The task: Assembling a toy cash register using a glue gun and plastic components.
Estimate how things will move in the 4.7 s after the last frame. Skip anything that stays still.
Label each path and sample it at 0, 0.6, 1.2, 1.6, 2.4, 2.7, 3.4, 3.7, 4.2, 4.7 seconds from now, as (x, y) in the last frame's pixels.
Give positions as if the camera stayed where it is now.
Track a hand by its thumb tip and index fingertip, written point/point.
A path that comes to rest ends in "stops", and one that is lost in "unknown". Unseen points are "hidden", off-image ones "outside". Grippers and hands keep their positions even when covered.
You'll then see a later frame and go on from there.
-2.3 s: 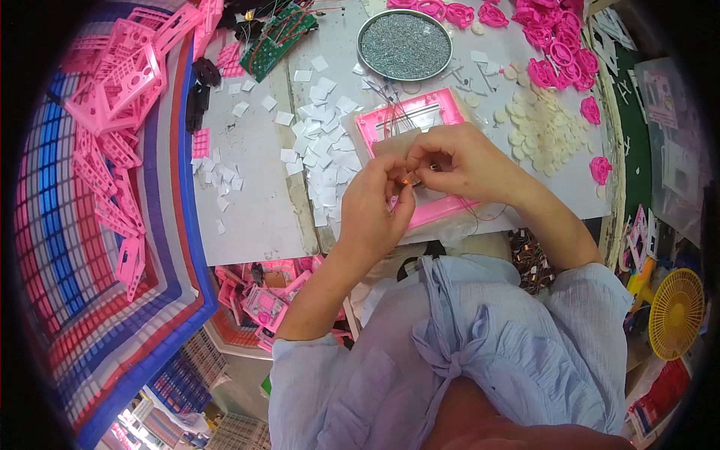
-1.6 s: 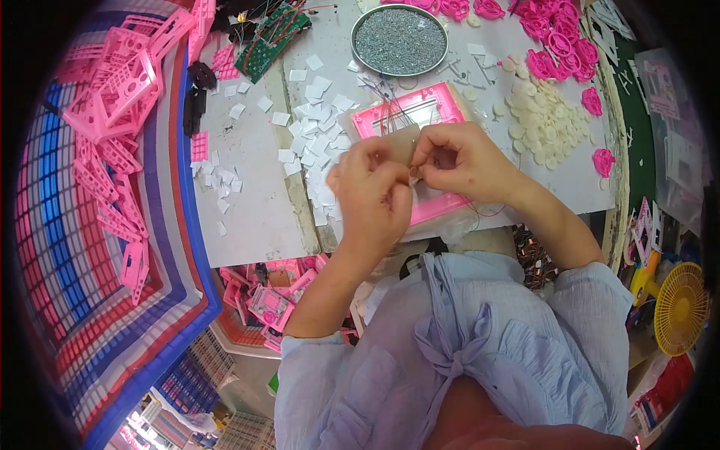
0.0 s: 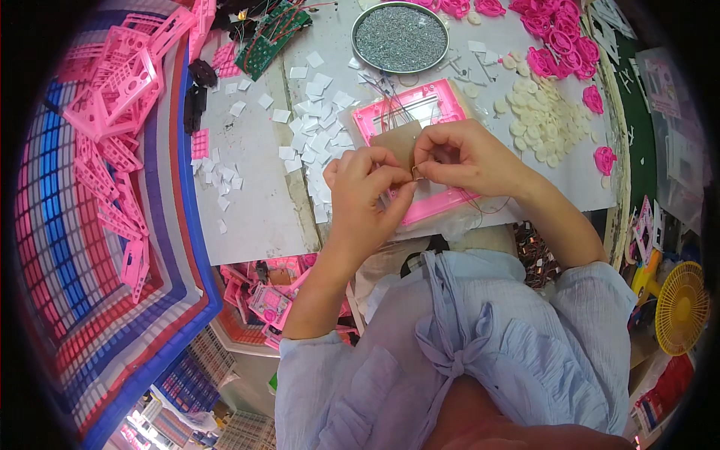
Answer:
small metal battery contact: (416, 173) (415, 171) (416, 173) (414, 173) (411, 184) (410, 188) (421, 182) (414, 182) (414, 193) (414, 186)
left hand: (407, 189)/(408, 180) (411, 185)/(406, 176) (405, 186)/(403, 177) (406, 184)/(404, 176) (377, 195)/(372, 185) (403, 209)/(397, 194) (418, 191)/(414, 182) (406, 183)/(409, 179) (406, 182)/(406, 175) (403, 189)/(401, 185)
right hand: (424, 172)/(422, 166) (425, 173)/(424, 167) (426, 172)/(426, 168) (426, 170)/(424, 163) (413, 199)/(401, 187) (427, 188)/(424, 176) (435, 195)/(429, 177) (432, 195)/(431, 185) (436, 200)/(428, 189) (433, 207)/(427, 196)

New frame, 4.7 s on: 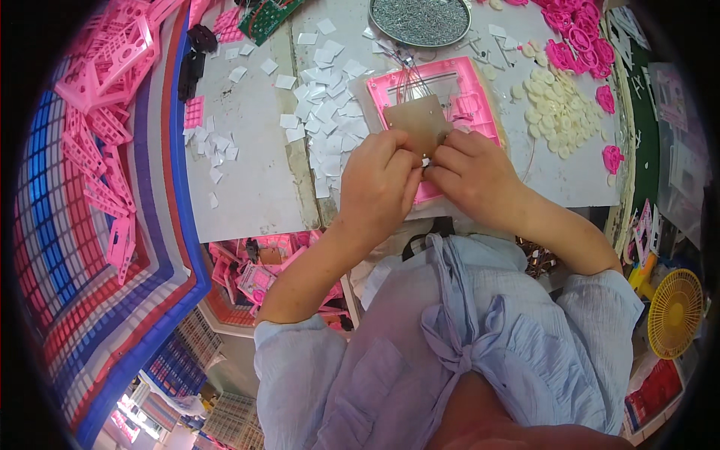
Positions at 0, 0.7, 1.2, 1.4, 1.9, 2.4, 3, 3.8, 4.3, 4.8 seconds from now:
left hand: (413, 167)/(412, 161) (378, 179)/(372, 187) (402, 132)/(414, 155) (393, 140)/(414, 166) (413, 160)/(432, 175) (412, 172)/(406, 156) (462, 188)/(456, 174) (464, 174)/(464, 168) (479, 158)/(486, 141) (458, 198)/(484, 179)
right hand: (443, 187)/(438, 175) (440, 190)/(428, 168) (442, 204)/(423, 175) (446, 203)/(428, 175) (478, 170)/(461, 141) (470, 175)/(470, 171) (498, 184)/(501, 179) (498, 184)/(502, 174) (505, 193)/(508, 184) (494, 186)/(494, 172)

